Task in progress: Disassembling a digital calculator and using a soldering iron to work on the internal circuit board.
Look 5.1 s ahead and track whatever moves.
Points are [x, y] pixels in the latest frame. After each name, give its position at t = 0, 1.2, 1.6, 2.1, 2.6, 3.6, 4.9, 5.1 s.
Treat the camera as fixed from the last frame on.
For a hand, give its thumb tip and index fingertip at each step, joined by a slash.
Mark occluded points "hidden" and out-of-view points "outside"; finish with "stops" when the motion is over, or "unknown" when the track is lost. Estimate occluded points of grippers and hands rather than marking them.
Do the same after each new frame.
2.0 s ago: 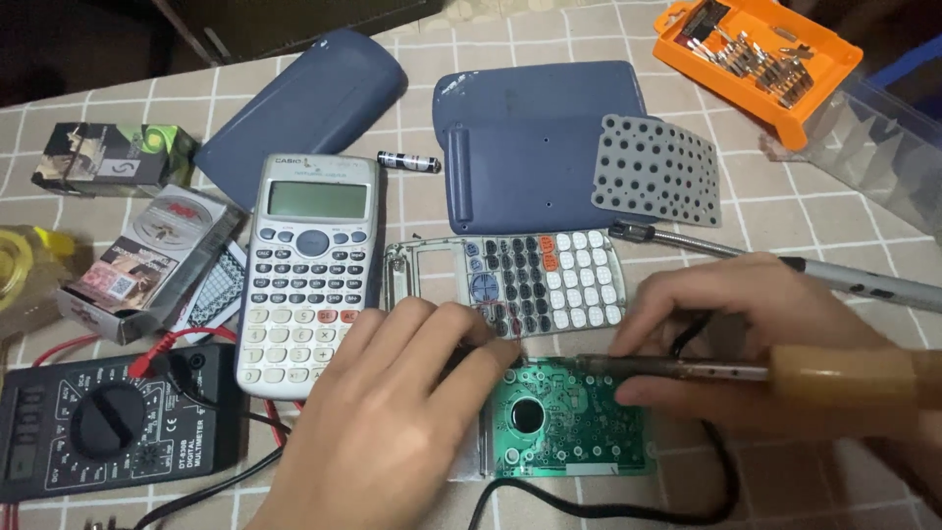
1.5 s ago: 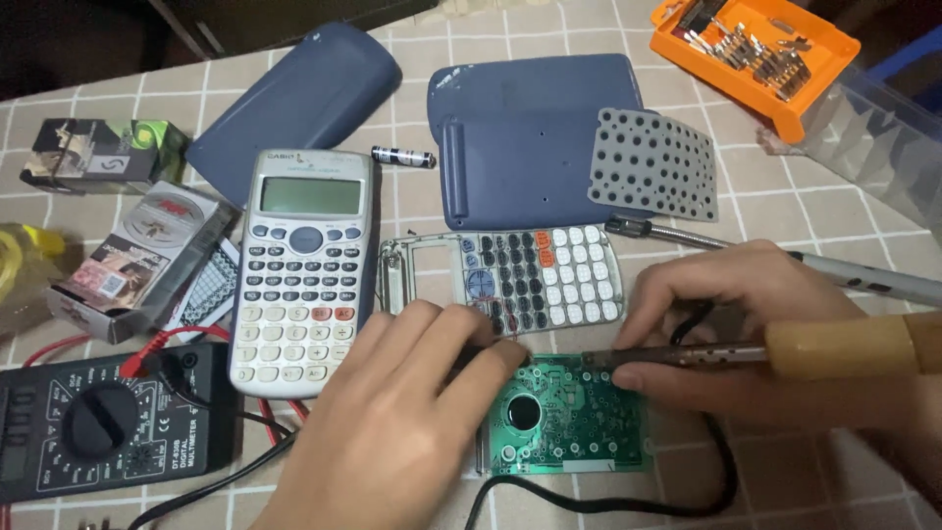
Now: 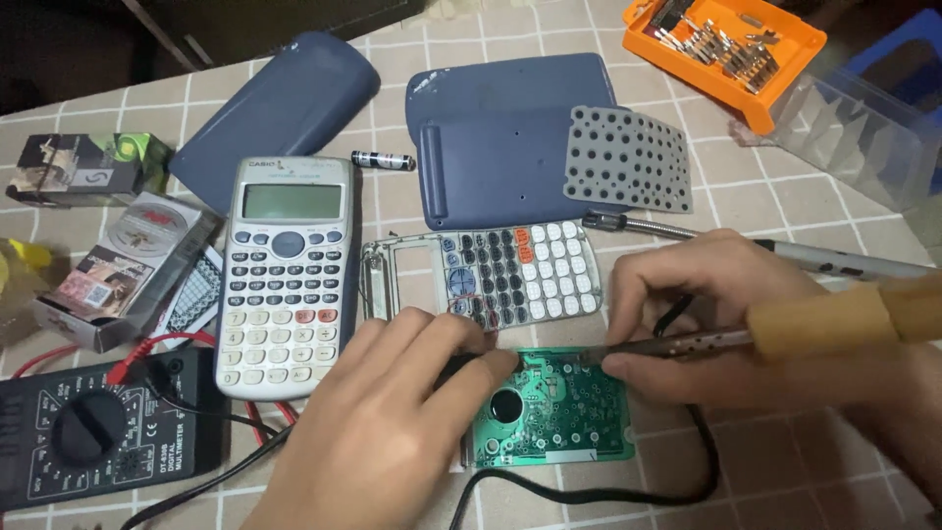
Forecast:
wooden-handled soldering iron: [824, 327] [833, 337] [851, 329] [800, 347] [792, 355] [792, 380] stops
black multimeter probe: [458, 362] [456, 360] [458, 366] [478, 384] [478, 384] [481, 388] stops
left hand: [493, 397]/[510, 354] [478, 392]/[510, 348] [471, 397]/[515, 372] [502, 416]/[512, 399] [501, 412]/[511, 398] [511, 426]/[511, 401] [508, 416]/[512, 407] [508, 415]/[514, 407]
right hand: [603, 373]/[621, 363] [616, 383]/[634, 371] [639, 400]/[650, 375] [604, 429]/[611, 415] [593, 432]/[605, 418] [596, 442]/[603, 421] [600, 447]/[602, 428] [604, 450]/[606, 430]

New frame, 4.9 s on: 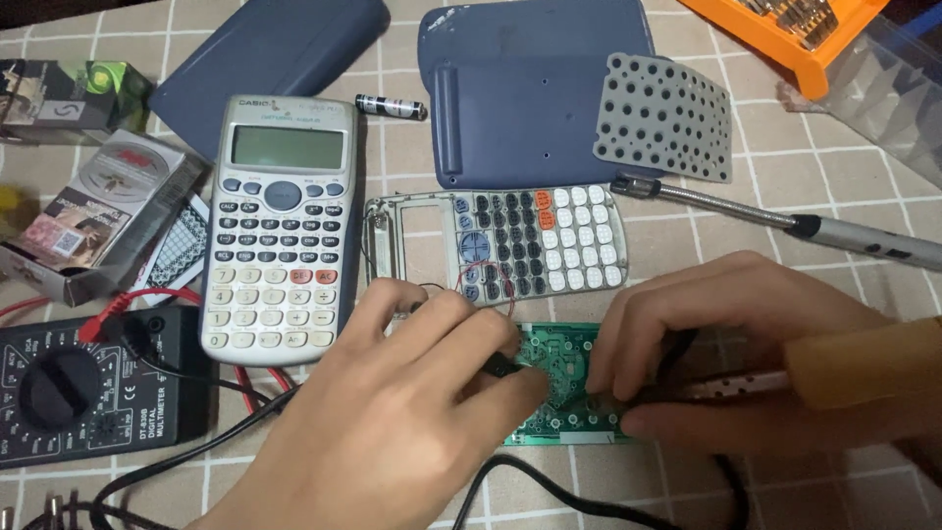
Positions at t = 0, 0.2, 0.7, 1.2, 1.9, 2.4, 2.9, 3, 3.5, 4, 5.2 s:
wooden-handled soldering iron: [854, 367] [853, 367] [864, 322] [853, 345] [859, 401] [868, 405] [868, 396] [868, 398] [873, 431] stops
green circuit board: [558, 383] [559, 383] [565, 383] [562, 384] [556, 384] [558, 377] [559, 367] stops
left hand: [524, 392]/[528, 382] [524, 391]/[530, 382] [523, 388]/[527, 389] [536, 408]/[533, 394] [521, 391]/[528, 388] [521, 395]/[530, 384] [506, 375]/[515, 378] [504, 372]/[512, 378] [502, 370]/[511, 377] [512, 377]/[517, 380] [515, 376]/[518, 379]
right hand: [626, 429]/[628, 408] [629, 432]/[633, 411] [640, 418]/[650, 399] [629, 432]/[633, 412] [630, 443]/[623, 419] [642, 442]/[635, 412] [636, 417]/[628, 403] [636, 415]/[627, 404] [637, 430]/[630, 410] [643, 446]/[629, 417] [674, 440]/[638, 416]

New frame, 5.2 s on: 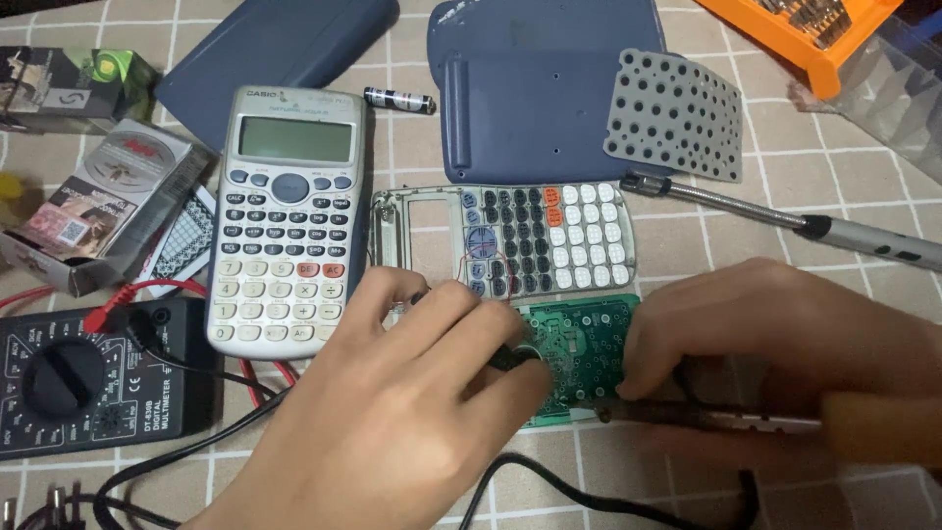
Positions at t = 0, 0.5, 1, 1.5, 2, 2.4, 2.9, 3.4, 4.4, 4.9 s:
wooden-handled soldering iron: [883, 430] [896, 433] [893, 440] [898, 429] [909, 420] [940, 221] [877, 302] [911, 245] [852, 97] [796, 66]
black multimeter probe: [505, 358] [515, 364] [516, 363] [516, 356] [515, 358] [520, 360] [520, 366] [521, 364] [523, 319] [524, 323]
left hand: [524, 371]/[527, 375] [530, 369]/[532, 384] [533, 370]/[535, 386] [529, 364]/[539, 374] [536, 372]/[544, 371] [565, 410]/[558, 373] [555, 397]/[555, 380] [558, 404]/[557, 370] [513, 326]/[533, 308] [507, 333]/[533, 307]
right hand: [685, 437]/[646, 413] [664, 402]/[644, 413] [654, 440]/[647, 415] [665, 423]/[650, 407] [676, 389]/[642, 384] [700, 323]/[711, 335] [652, 393]/[665, 380] [660, 364]/[679, 354] [633, 285]/[633, 255] [663, 301]/[636, 228]

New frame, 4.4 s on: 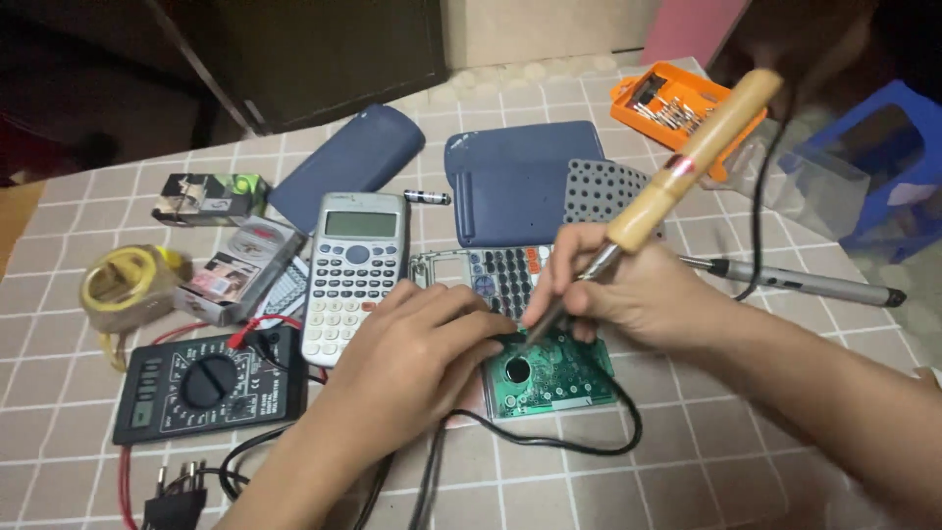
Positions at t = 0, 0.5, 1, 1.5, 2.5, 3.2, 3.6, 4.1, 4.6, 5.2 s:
wooden-handled soldering iron: [658, 197] [638, 181] [626, 176] [684, 200] [674, 214] [665, 220] [660, 222] [663, 227] [733, 293] [692, 261]
black multimeter probe: [503, 339] [505, 343] [504, 336] [488, 320] [491, 320] [497, 330] [498, 335] [502, 333] [499, 336] [470, 307]
left hand: [497, 343]/[510, 331] [493, 350]/[511, 332] [491, 352]/[510, 331] [476, 335]/[488, 318] [484, 336]/[489, 317] [489, 341]/[497, 325] [488, 345]/[498, 328] [490, 345]/[499, 327] [491, 345]/[499, 329] [459, 322]/[455, 308]
right hand: [559, 305]/[566, 290] [583, 316]/[569, 274] [545, 293]/[555, 263] [551, 288]/[577, 268] [546, 302]/[576, 270] [538, 294]/[574, 283] [537, 295]/[571, 287] [537, 306]/[567, 291] [574, 294]/[606, 295] [550, 300]/[581, 300]

